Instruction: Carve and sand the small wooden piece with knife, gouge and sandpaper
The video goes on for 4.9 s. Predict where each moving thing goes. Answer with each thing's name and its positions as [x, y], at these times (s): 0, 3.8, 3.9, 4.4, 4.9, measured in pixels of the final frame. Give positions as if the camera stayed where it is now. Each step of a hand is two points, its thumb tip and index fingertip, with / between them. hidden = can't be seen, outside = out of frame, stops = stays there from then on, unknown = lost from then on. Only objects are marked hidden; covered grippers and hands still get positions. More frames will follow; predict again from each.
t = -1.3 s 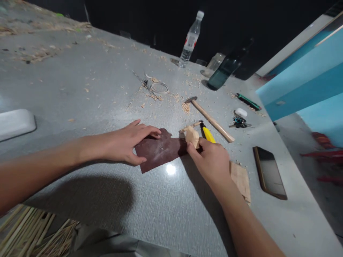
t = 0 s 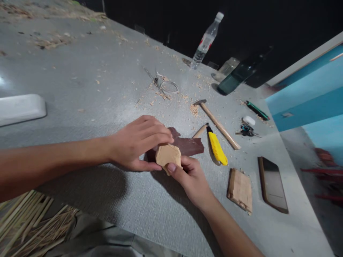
small carved wooden piece: [168, 156] hidden [184, 130] [184, 136] [184, 133]
left hand: [161, 166]/[173, 144] [192, 155]/[209, 147] [166, 118]/[171, 110] [161, 120]/[166, 120] [163, 127]/[166, 127]
right hand: [166, 163]/[170, 174] [183, 125]/[187, 138] [181, 135]/[186, 147] [182, 141]/[188, 152] [180, 141]/[186, 151]

